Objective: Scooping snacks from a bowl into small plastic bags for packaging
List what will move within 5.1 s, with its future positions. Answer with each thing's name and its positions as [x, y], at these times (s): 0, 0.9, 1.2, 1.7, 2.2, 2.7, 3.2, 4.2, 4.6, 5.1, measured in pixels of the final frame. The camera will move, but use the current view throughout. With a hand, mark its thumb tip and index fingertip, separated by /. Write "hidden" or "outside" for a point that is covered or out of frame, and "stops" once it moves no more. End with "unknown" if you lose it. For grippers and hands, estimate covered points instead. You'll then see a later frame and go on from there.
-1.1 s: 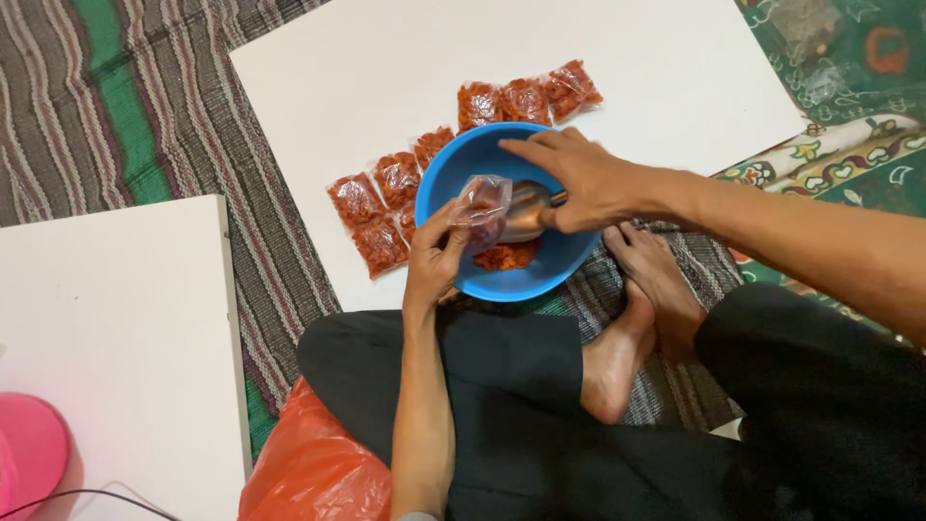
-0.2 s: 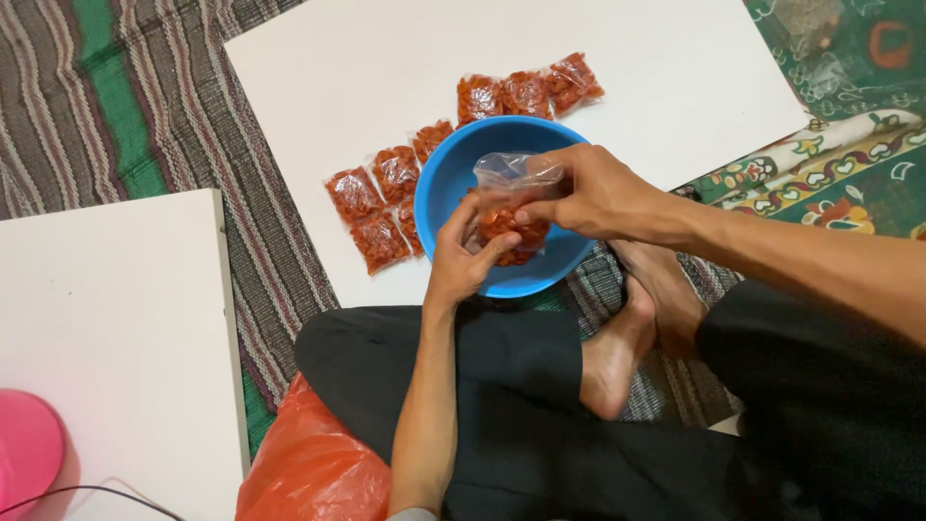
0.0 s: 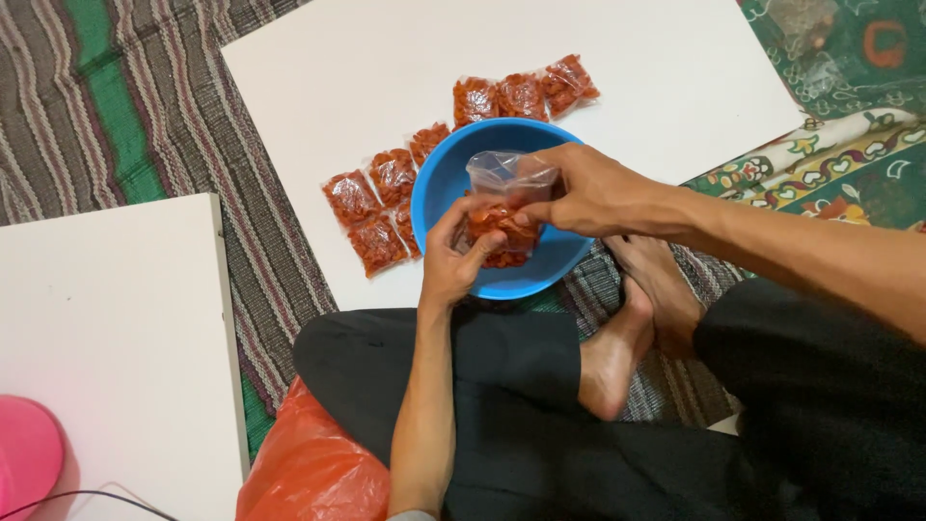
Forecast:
small clear plastic snack bag: [506, 204] [520, 221] [509, 212] [505, 214] [510, 218] [514, 219] [522, 226] [514, 233] [504, 214] [463, 183]
left hand: [508, 233]/[497, 198] [513, 254]/[510, 228] [505, 248]/[498, 215] [506, 248]/[498, 213] [515, 217]/[505, 211] [492, 213]/[482, 201] [501, 207]/[512, 217] [503, 212]/[500, 214] [455, 199]/[456, 179] [436, 201]/[471, 181]
right hand: [519, 226]/[522, 209] [530, 176]/[528, 174] [519, 229]/[528, 182] [528, 208]/[531, 155] [524, 214]/[512, 174] [537, 227]/[520, 197] [544, 199]/[528, 179] [558, 227]/[533, 227] [534, 223]/[513, 216] [487, 183]/[462, 162]

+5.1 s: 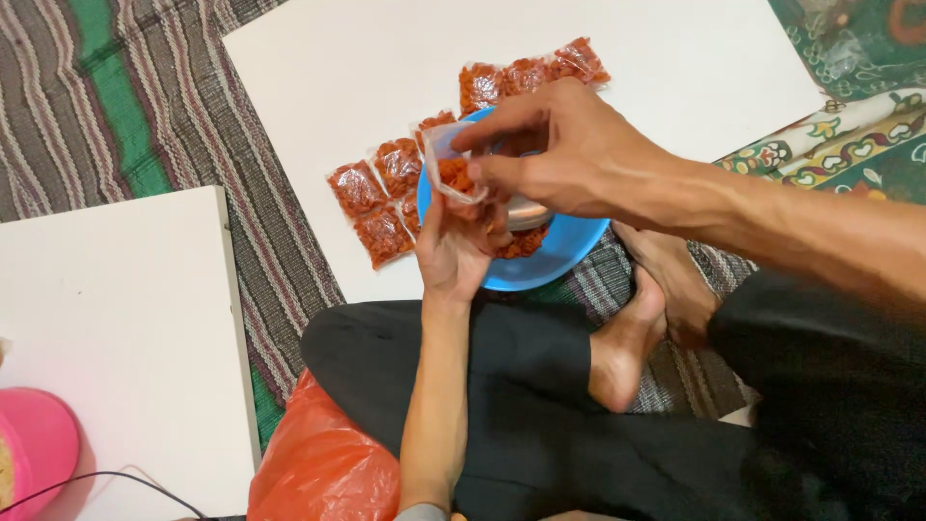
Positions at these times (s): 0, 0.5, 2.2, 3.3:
small clear plastic snack bag: [457, 174] [382, 176] [448, 187] [454, 181]
metal scoop: [527, 205] [517, 199] [534, 81] [524, 84]
left hand: [431, 193]/[467, 171] [350, 196]/[389, 201] [420, 203]/[448, 183] [428, 202]/[455, 183]
right hand: [480, 173]/[454, 152] [537, 189]/[533, 147] [597, 4]/outside [597, 10]/outside

